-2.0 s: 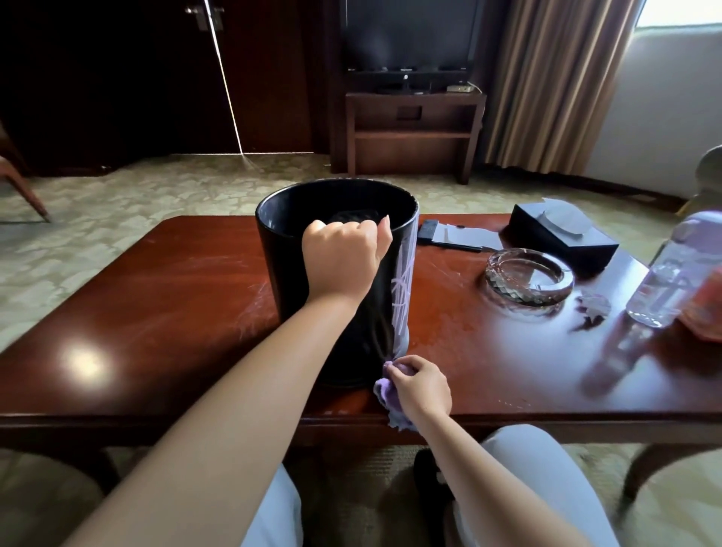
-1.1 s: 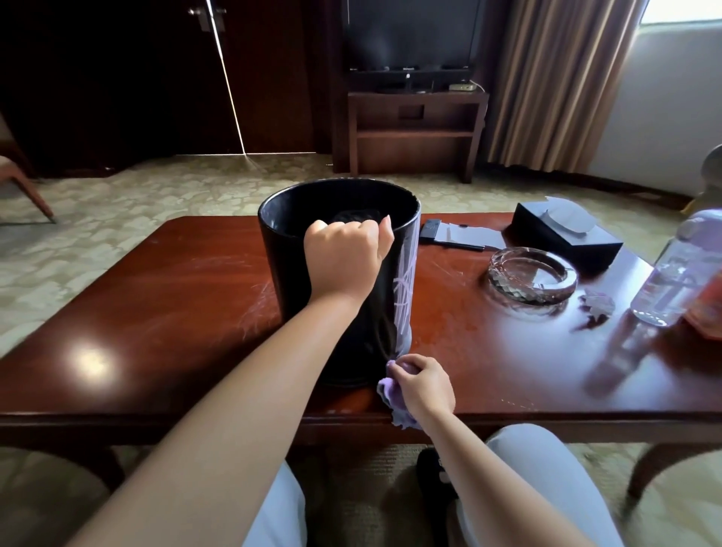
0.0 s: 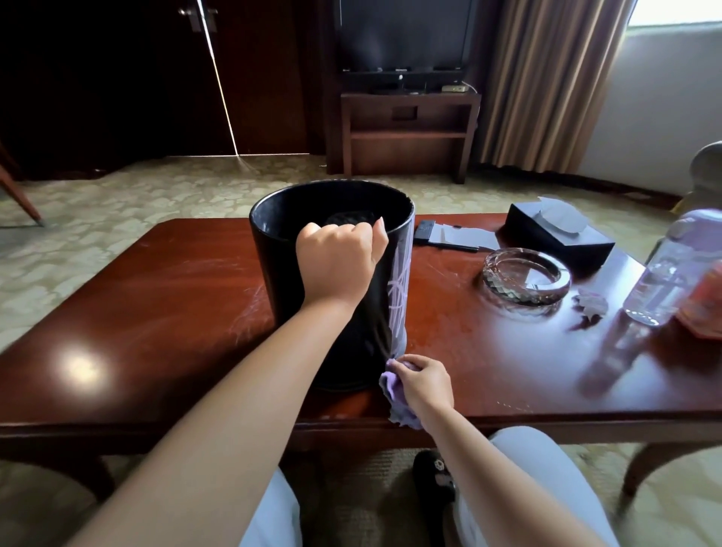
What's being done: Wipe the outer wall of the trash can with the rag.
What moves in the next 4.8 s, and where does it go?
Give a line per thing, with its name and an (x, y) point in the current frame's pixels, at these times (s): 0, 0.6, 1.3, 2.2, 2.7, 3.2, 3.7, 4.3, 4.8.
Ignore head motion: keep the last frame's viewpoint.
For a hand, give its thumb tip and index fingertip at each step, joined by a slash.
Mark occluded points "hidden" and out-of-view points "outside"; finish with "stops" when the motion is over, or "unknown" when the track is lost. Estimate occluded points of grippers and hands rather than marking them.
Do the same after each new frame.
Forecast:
purple rag: (395, 395) (418, 373) (386, 401) (391, 400) (383, 408) (387, 399) (373, 384) (370, 382) (359, 357)
left hand: (370, 214)/(353, 251) (365, 219)/(351, 259) (341, 222)/(316, 256) (340, 221)/(326, 248) stops
right hand: (392, 355)/(390, 363) (416, 342)/(416, 343) (395, 367)/(395, 370) (392, 366)/(390, 371) (382, 369)/(382, 373) (391, 363)/(390, 369) (386, 348)/(381, 350) (383, 343)/(382, 350) (374, 320)/(376, 329)

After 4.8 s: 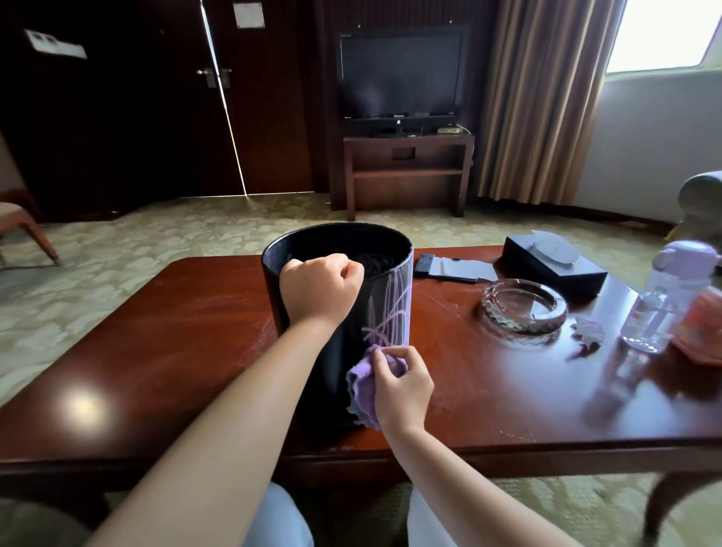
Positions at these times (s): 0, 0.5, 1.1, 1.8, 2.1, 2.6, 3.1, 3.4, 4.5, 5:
purple rag: (363, 387) (360, 378) (363, 337) (377, 300) (377, 356) (376, 344) (379, 362) (389, 326) (395, 334) (391, 308)
left hand: (344, 261)/(330, 285) (344, 264)/(330, 287) (342, 255)/(327, 283) (346, 261)/(330, 285) (346, 264)/(329, 287) (346, 265)/(330, 286) (387, 245)/(369, 275) (408, 242)/(392, 271) (395, 230)/(384, 272) (386, 220)/(388, 270)
right hand: (376, 351)/(379, 359) (372, 345)/(375, 353) (368, 315)/(375, 309) (390, 273)/(394, 269) (388, 326)/(392, 322) (384, 316)/(389, 312) (391, 324)/(392, 326) (407, 292)/(408, 293) (404, 306)/(405, 300) (396, 274)/(388, 263)

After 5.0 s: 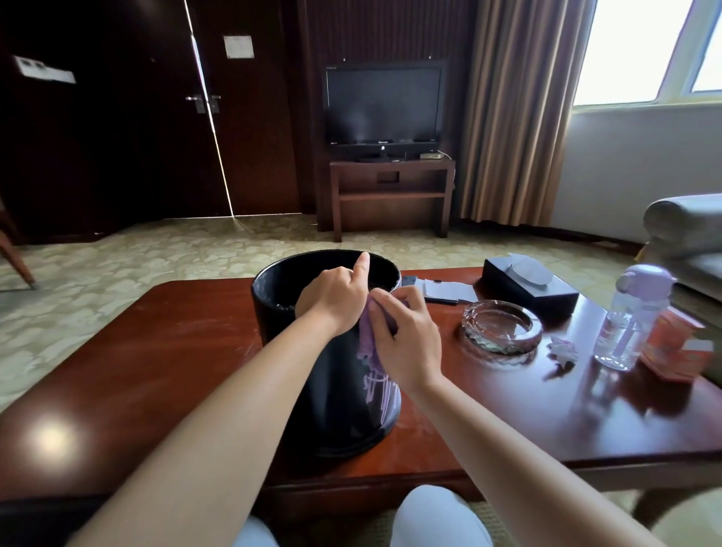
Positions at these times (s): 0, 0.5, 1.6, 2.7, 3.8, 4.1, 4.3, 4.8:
purple rag: (368, 334) (397, 317) (360, 395) (345, 450) (371, 375) (372, 428) (376, 374) (361, 387)
left hand: (363, 249)/(366, 296) (368, 257)/(367, 296) (388, 277)/(362, 317) (400, 293)/(361, 320) (402, 293)/(363, 321) (400, 289)/(360, 320) (398, 289)/(356, 319) (371, 292)/(326, 317)
right hand: (372, 300)/(366, 290) (396, 277)/(392, 270) (387, 357)/(383, 367) (384, 420)/(379, 433) (401, 349)/(399, 343) (396, 390)/(391, 397) (403, 349)/(401, 343) (386, 356)/(385, 354)

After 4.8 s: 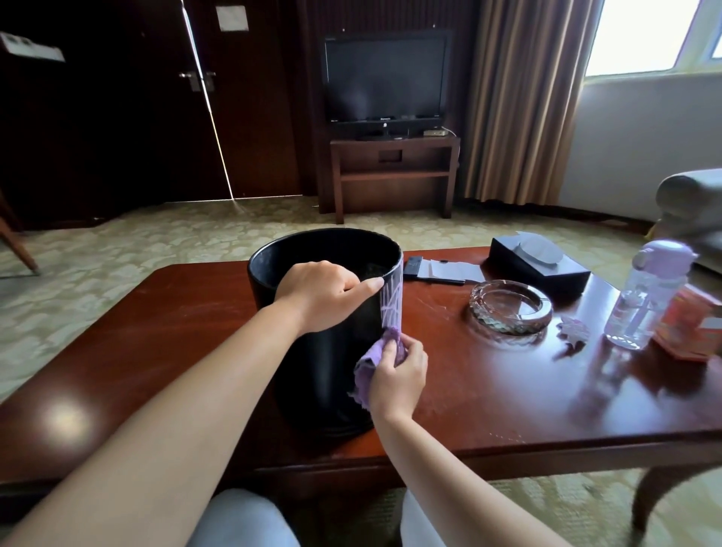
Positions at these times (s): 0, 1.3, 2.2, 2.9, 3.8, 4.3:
purple rag: (370, 369) (384, 336) (356, 420) (369, 415) stops
left hand: (381, 272)/(334, 298) (381, 265)/(355, 299) (381, 265)/(352, 298) (382, 266)/(353, 294) (373, 257)/(346, 292) (373, 260)/(343, 291)
right hand: (395, 338)/(394, 336) (392, 338)/(390, 311) (375, 400)/(378, 397) (396, 399)/(390, 385) (390, 403)/(383, 398) (391, 396)/(382, 396)

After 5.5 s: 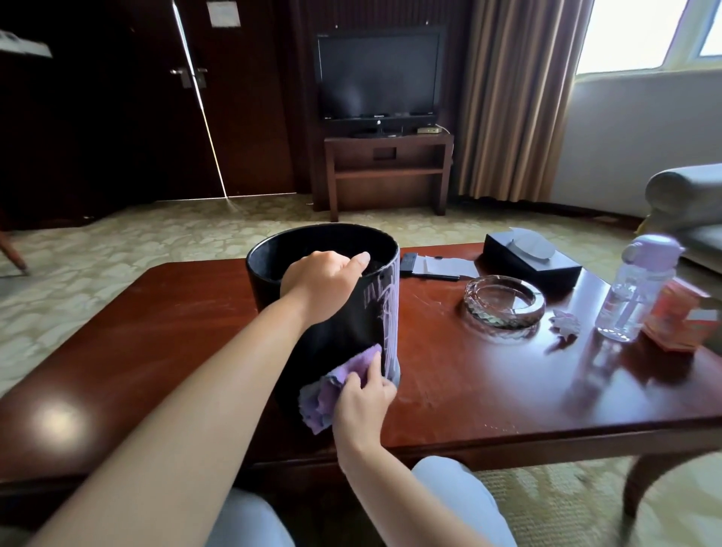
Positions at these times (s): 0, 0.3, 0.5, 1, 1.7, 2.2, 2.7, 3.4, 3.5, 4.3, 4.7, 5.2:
purple rag: (327, 391) (341, 340) (342, 335) (352, 320) (346, 325) (347, 338) (354, 311) (344, 318) (358, 312) (354, 317) (362, 332) (358, 368)
left hand: (369, 249)/(354, 279) (364, 242)/(362, 280) (366, 244)/(357, 283) (369, 244)/(354, 278) (369, 244)/(354, 277) (370, 248)/(348, 287) (367, 245)/(358, 276) (351, 235)/(364, 261) (350, 234)/(360, 250) (355, 234)/(361, 242) (361, 242)/(363, 258) (358, 254)/(357, 276)
right hand: (358, 372)/(378, 343) (348, 336)/(363, 291) (353, 326)/(372, 281) (367, 309)/(382, 267) (363, 305)/(384, 272) (368, 315)/(387, 285) (374, 283)/(384, 251) (356, 300)/(345, 271) (370, 282)/(360, 262) (367, 303)/(361, 266) (372, 312)/(383, 283) (377, 344)/(390, 315)

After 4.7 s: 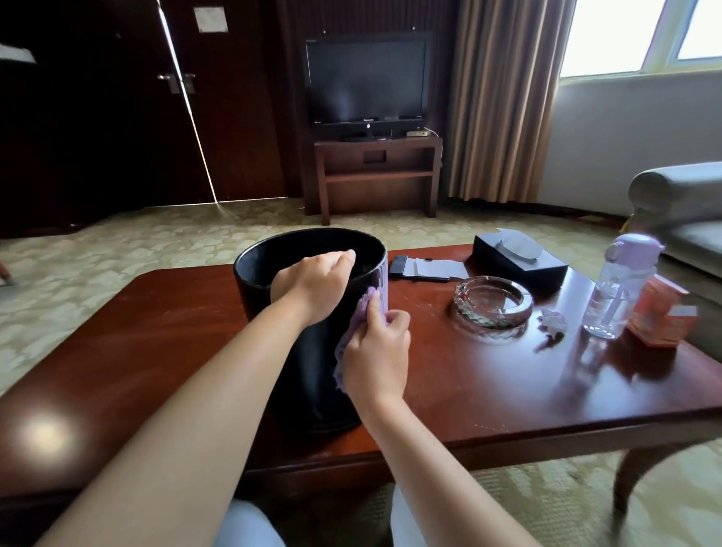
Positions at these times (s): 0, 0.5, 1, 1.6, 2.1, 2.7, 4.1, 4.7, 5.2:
purple rag: (351, 336) (348, 371) (347, 373) (355, 360) (357, 360) (352, 397) (338, 443) (352, 425) (362, 411)
left hand: (347, 246)/(351, 262) (346, 258)/(346, 280) (345, 262)/(336, 295) (351, 259)/(340, 288) (352, 259)/(340, 288) (350, 258)/(338, 294) (354, 260)/(333, 299) (360, 263)/(336, 298) (360, 263)/(334, 298)
right hand: (361, 315)/(371, 286) (366, 347)/(379, 318) (370, 349)/(373, 322) (375, 335)/(376, 311) (376, 330)/(370, 313) (379, 368)/(367, 357) (355, 416)/(361, 412) unknown

